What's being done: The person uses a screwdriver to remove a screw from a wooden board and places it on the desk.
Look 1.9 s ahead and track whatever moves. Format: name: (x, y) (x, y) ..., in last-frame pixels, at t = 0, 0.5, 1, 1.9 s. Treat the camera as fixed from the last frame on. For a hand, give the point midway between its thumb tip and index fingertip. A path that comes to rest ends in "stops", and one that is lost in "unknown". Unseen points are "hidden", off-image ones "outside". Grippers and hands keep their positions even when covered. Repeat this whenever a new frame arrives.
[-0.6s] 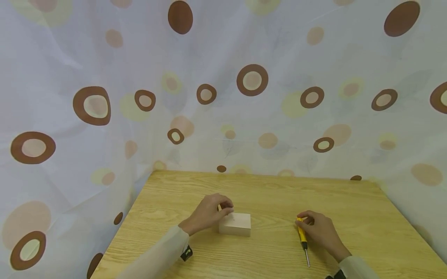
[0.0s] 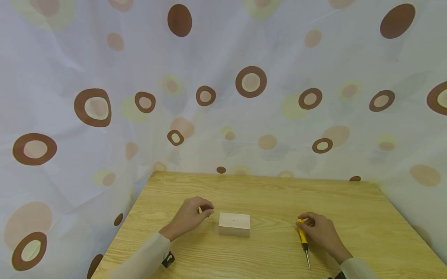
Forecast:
small metal screw: (210, 215) (200, 220) (195, 223) hidden
left hand: (220, 208) (210, 211) (204, 217) (201, 222)

